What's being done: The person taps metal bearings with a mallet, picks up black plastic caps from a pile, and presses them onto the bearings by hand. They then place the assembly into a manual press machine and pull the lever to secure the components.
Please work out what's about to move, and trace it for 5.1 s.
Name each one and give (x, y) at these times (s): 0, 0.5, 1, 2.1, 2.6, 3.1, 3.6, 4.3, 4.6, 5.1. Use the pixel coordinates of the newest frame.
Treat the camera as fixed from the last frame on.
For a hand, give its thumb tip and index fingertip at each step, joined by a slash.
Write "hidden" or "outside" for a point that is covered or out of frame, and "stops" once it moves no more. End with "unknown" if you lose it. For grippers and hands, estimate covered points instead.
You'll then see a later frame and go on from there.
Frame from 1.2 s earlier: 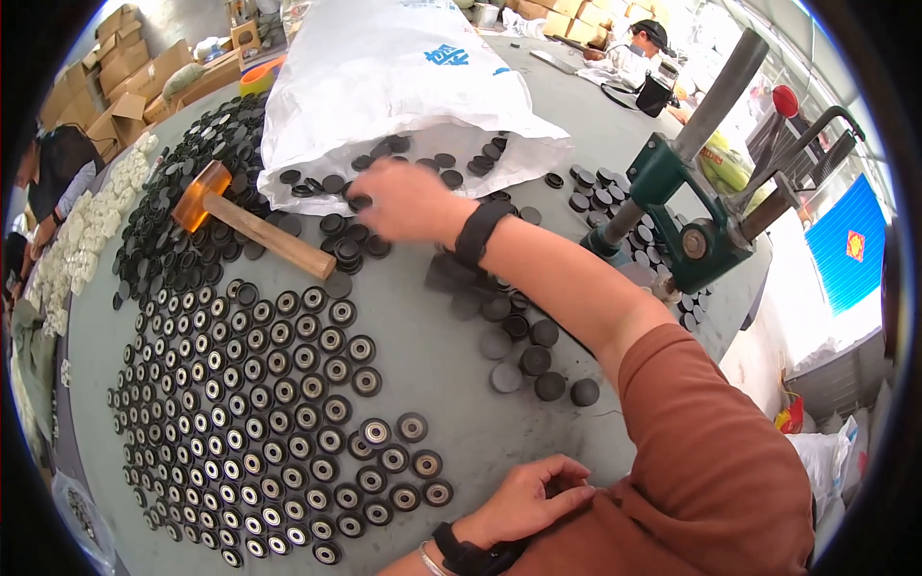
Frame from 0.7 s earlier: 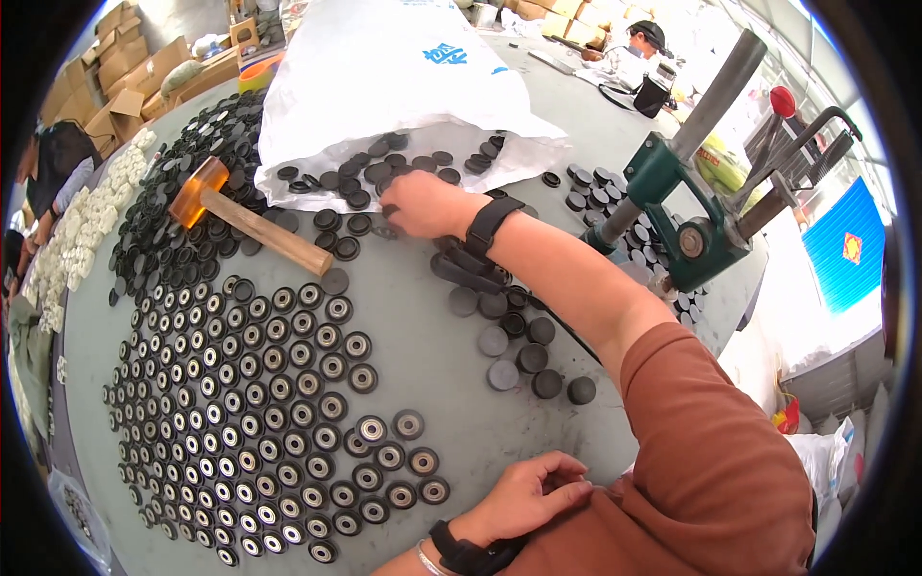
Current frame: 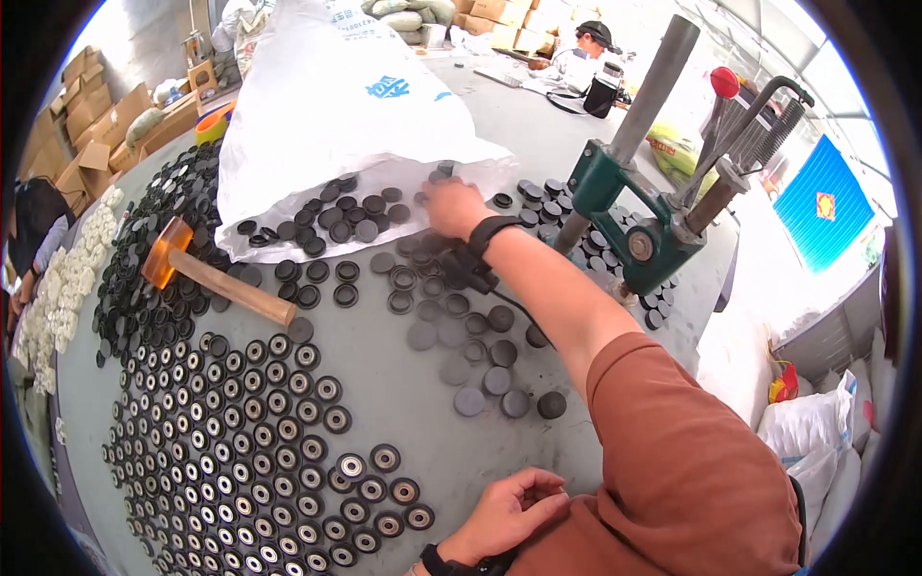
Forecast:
white woven sack with blue print: (350, 127) (355, 122) (388, 111) (351, 132) stops
left hand: (560, 498)/(563, 483) (559, 498)/(562, 489) (560, 493)/(561, 480) (559, 484)/(566, 476) (560, 480)/(565, 471) (563, 476)/(567, 468) stops
right hand: (426, 204)/(427, 190) (438, 160)/(439, 154) (441, 170)/(444, 167) (309, 208)/(305, 203) (326, 227)/(322, 218) (317, 325)/(310, 314) (332, 359)/(316, 351) (348, 291)/(360, 289) (278, 265)/(274, 260) (333, 375)/(339, 372)

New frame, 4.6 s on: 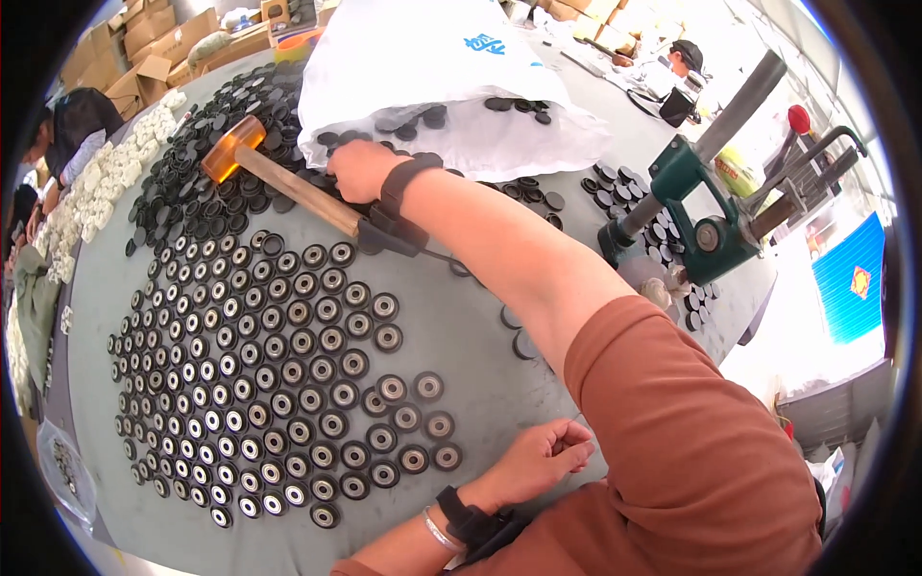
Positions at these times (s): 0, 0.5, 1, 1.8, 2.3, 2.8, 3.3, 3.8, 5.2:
orange mallet with wooden handle: (275, 176) (275, 176) (275, 176) (275, 176) (275, 176) (275, 176) (275, 176) (275, 176) (183, 359)
white woven sack with blue print: (435, 82) (435, 82) (435, 82) (435, 82) (435, 82) (433, 60) (424, 65) stops
round black plastic cap: hidden (391, 303) (385, 306) (409, 314) stops
left hand: (590, 445)/(592, 442) (590, 441)/(593, 439) (589, 442)/(592, 439) (583, 444)/(588, 441) (584, 447)/(590, 443) (583, 445)/(589, 443) (579, 426)/(591, 424) (579, 434)/(588, 436) (256, 474)/(262, 434)
right hand: (349, 184)/(344, 178) (391, 294)/(395, 294) (381, 304)/(397, 290) (394, 176)/(391, 159) (416, 145)/(414, 136) (434, 47)/(427, 52) (397, 143)/(392, 139) (386, 140)/(377, 130) (332, 477)/(323, 442)

